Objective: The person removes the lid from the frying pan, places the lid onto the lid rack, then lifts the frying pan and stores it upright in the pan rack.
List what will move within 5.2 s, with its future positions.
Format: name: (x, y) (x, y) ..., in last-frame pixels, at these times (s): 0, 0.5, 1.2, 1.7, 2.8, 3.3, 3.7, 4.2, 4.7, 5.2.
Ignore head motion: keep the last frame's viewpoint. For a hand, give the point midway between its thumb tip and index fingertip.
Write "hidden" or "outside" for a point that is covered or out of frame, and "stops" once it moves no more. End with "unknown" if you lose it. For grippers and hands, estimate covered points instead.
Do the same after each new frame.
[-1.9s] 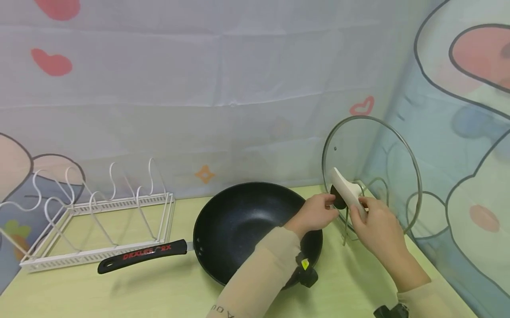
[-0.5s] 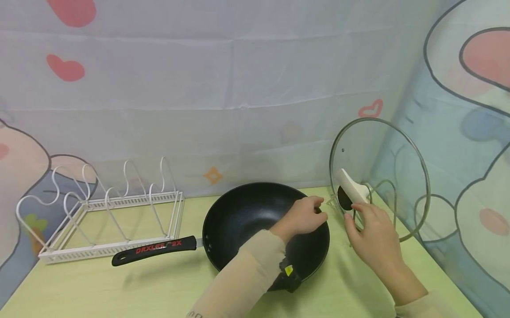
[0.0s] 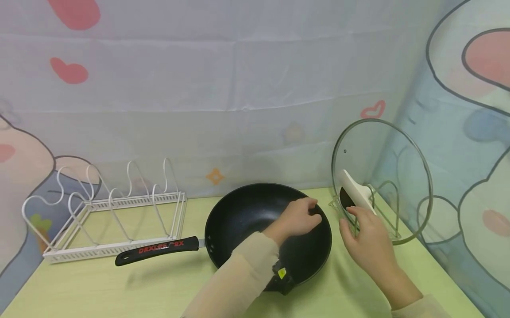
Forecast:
left hand: (313, 205) (303, 204) (292, 206) (284, 208) (262, 213) (253, 214) (245, 215) (234, 219) (218, 223) (207, 230)
right hand: (337, 211) (330, 213) (327, 215) (324, 216) (321, 219) (319, 219) (319, 218) (320, 220) (321, 221) (321, 224)

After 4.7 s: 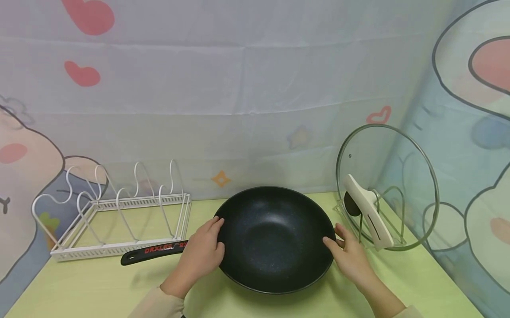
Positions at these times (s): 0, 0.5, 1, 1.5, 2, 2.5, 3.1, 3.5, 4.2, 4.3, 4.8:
black frying pan: (273, 239) (273, 239) (273, 239) (273, 239) (271, 232) (269, 227) (266, 220) (265, 216) (263, 212) stops
left hand: (223, 224) (211, 232) (209, 237) (207, 238) (208, 234) stops
right hand: (325, 225) (325, 227) (326, 231) (327, 230) (324, 221) (321, 215) (316, 206) (314, 201) (311, 196) stops

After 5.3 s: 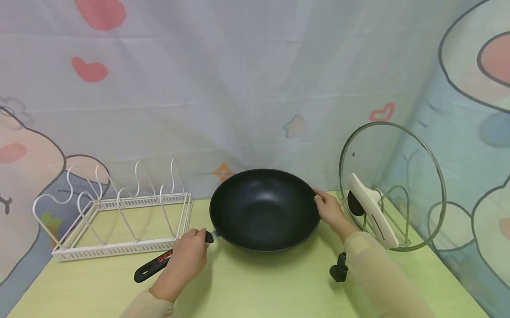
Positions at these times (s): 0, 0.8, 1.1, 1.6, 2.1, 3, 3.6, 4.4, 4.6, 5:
left hand: (209, 233) (197, 241) (195, 241) (194, 242) (196, 245) (200, 254) (200, 264) (200, 270) stops
right hand: (310, 190) (313, 204) (313, 210) (307, 220) (308, 217) (308, 212) (308, 209) (306, 206) unknown

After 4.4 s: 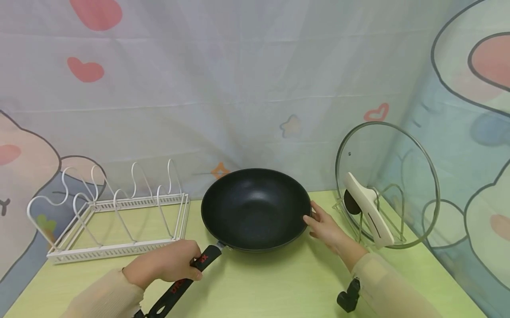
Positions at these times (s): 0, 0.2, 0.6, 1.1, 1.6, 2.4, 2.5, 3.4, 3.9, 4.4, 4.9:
left hand: (198, 270) (197, 270) (198, 272) (201, 274) (209, 275) (230, 274) (232, 274) (243, 277) (249, 277) (258, 277) (261, 277)

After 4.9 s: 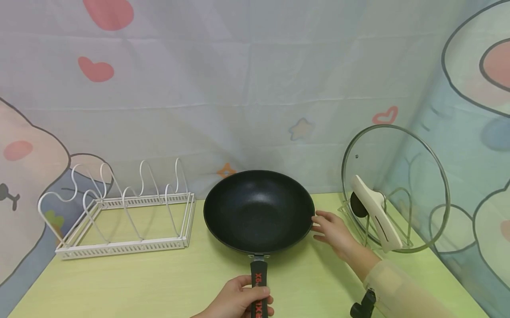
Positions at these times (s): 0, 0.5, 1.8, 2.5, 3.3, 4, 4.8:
left hand: (267, 278) (267, 280) (269, 282) (273, 287) stops
right hand: (309, 211) (311, 218) (295, 238) (280, 249) (256, 255) (248, 254) (251, 254)

